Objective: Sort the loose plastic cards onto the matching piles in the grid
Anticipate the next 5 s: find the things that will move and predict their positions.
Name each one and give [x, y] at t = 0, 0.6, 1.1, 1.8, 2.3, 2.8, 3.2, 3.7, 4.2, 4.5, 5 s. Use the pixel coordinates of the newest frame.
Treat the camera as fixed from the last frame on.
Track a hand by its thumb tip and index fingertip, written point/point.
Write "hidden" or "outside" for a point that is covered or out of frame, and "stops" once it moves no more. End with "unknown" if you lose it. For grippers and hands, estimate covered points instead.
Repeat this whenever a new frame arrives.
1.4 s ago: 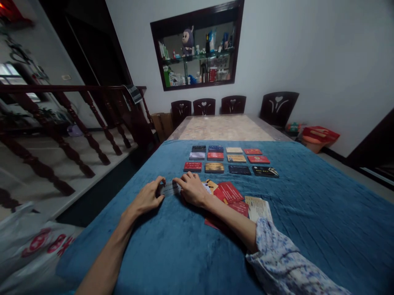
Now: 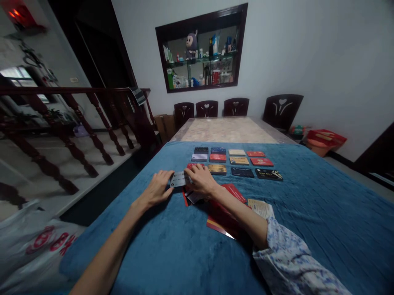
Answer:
grey plastic card: [179, 179] [190, 165] [197, 158] [199, 156] stops
left hand: [172, 187]/[176, 175] [182, 171]/[187, 163] [190, 163]/[193, 158] [192, 161]/[195, 159] [193, 161]/[196, 159] [192, 161]/[196, 157] [190, 160]/[195, 155] [197, 164]/[202, 161] [221, 179]/[227, 178] [235, 190]/[240, 191] [261, 228]/[258, 230]
right hand: [188, 182]/[185, 174] [197, 172]/[196, 163] [203, 163]/[203, 158] [205, 161]/[205, 159] [205, 162]/[206, 159] [205, 163]/[206, 159] [206, 159]/[204, 152] [218, 163]/[215, 163] [235, 176]/[233, 177] [245, 187]/[243, 188] [266, 207]/[251, 207]

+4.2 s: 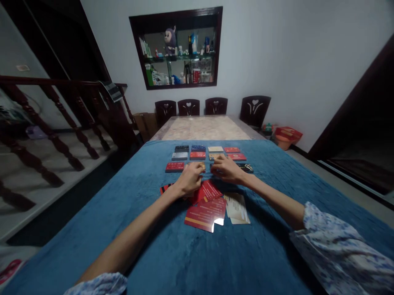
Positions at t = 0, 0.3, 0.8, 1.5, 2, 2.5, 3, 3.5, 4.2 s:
black card with cream back: [236, 206] [236, 206] [236, 206] [241, 208] [242, 208] [243, 205] [237, 193] [237, 192] [239, 185]
left hand: [200, 177]/[206, 175] [212, 187]/[216, 187] [234, 219]/[232, 222] [239, 219]/[235, 216] [240, 219]/[236, 216] [236, 214]/[235, 216] [223, 195]/[227, 200] [224, 199]/[236, 187] [223, 191]/[234, 179]
right hand: [213, 172]/[211, 174] [222, 182]/[220, 184] [239, 199]/[227, 200] [251, 207]/[235, 200] [249, 216]/[238, 200] [250, 208]/[244, 203] [248, 191]/[243, 192] [248, 193]/[238, 184] [248, 191]/[239, 177]

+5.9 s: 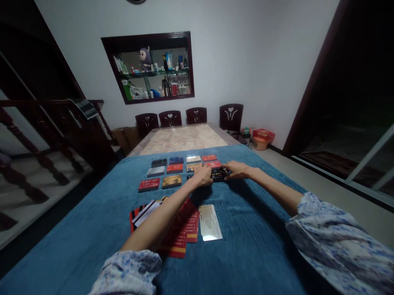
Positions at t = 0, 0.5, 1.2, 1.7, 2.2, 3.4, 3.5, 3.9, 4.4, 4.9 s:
lavender card with magnetic stripe: [145, 214] [145, 214] [145, 214] [145, 214] [145, 214] [145, 217] [145, 217] [145, 214] [144, 210] [141, 206]
left hand: [211, 180]/[212, 174] [210, 182]/[212, 176] [201, 184]/[203, 177] [182, 195]/[187, 189] [156, 207]/[162, 199] [150, 222]/[152, 222] [150, 222]/[150, 224] [147, 215]/[150, 217] [145, 209]/[150, 209] [143, 208]/[149, 203]
right hand: [226, 179]/[220, 171] [226, 181]/[220, 174] [226, 181]/[219, 173] [217, 175]/[215, 171] [193, 187]/[190, 186] [162, 217]/[157, 215] [162, 218]/[157, 215] [159, 209]/[160, 209] [161, 200]/[159, 201] [162, 203]/[159, 205]

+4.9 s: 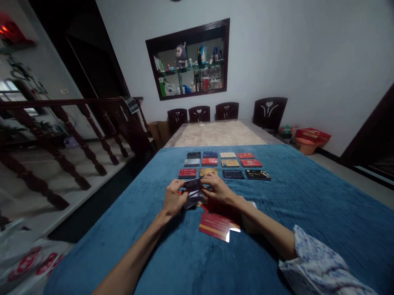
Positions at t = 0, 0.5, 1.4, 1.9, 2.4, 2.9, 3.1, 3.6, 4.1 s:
lavender card with magnetic stripe: [193, 186] [193, 186] [193, 189] [194, 187] [194, 185] [194, 178] [192, 171] [192, 162] [192, 158]
left hand: [186, 189]/[191, 186] [183, 185]/[187, 176] [184, 194]/[190, 186] [185, 192]/[191, 181] [187, 193]/[191, 178] [186, 186]/[192, 174] [184, 180]/[190, 170] [184, 168]/[189, 162] [185, 164]/[189, 160]
right hand: [201, 188]/[199, 189] [203, 188]/[198, 184] [204, 191]/[195, 182] [206, 193]/[196, 179] [204, 190]/[198, 177] [202, 185]/[201, 173] [202, 179]/[200, 170] [199, 168]/[199, 162] [198, 165]/[198, 161]

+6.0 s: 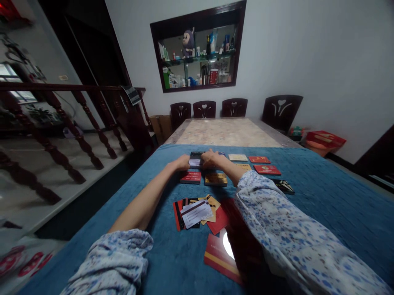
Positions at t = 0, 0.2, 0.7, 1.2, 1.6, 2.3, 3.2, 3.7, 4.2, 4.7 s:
red card with gold stripe: [223, 257] [223, 257] [223, 257] [223, 257] [223, 257] [226, 255] [219, 222] [220, 216] [217, 209] [215, 205]
right hand: [205, 169]/[202, 162] [204, 165]/[203, 160] [210, 169]/[209, 172] [213, 197]/[209, 195] [225, 208]/[223, 207] [230, 216]/[229, 214] [228, 224]/[224, 219] [236, 224]/[234, 223] [233, 213]/[220, 203] [230, 213]/[217, 192]

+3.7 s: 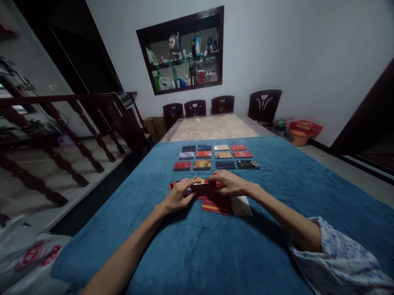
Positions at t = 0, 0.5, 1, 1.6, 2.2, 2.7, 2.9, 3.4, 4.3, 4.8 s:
red card with gold stripe: [203, 188] [202, 185] [201, 183] [200, 181] [191, 177] [182, 168] stops
left hand: [195, 193]/[201, 182] [191, 190]/[198, 182] [191, 188]/[196, 179] [190, 188]/[194, 175] [183, 184]/[188, 171] [174, 174]/[180, 165] [173, 172]/[179, 164] [175, 170]/[180, 165] [175, 171]/[181, 166] [175, 172]/[181, 161]
right hand: [214, 191]/[213, 191] [213, 186]/[205, 181] [212, 187]/[202, 173] [208, 185]/[204, 174] [201, 183]/[197, 170] [190, 174]/[189, 165] [189, 172]/[188, 163] [188, 169]/[189, 164] [189, 170]/[190, 167] [189, 170]/[190, 163]

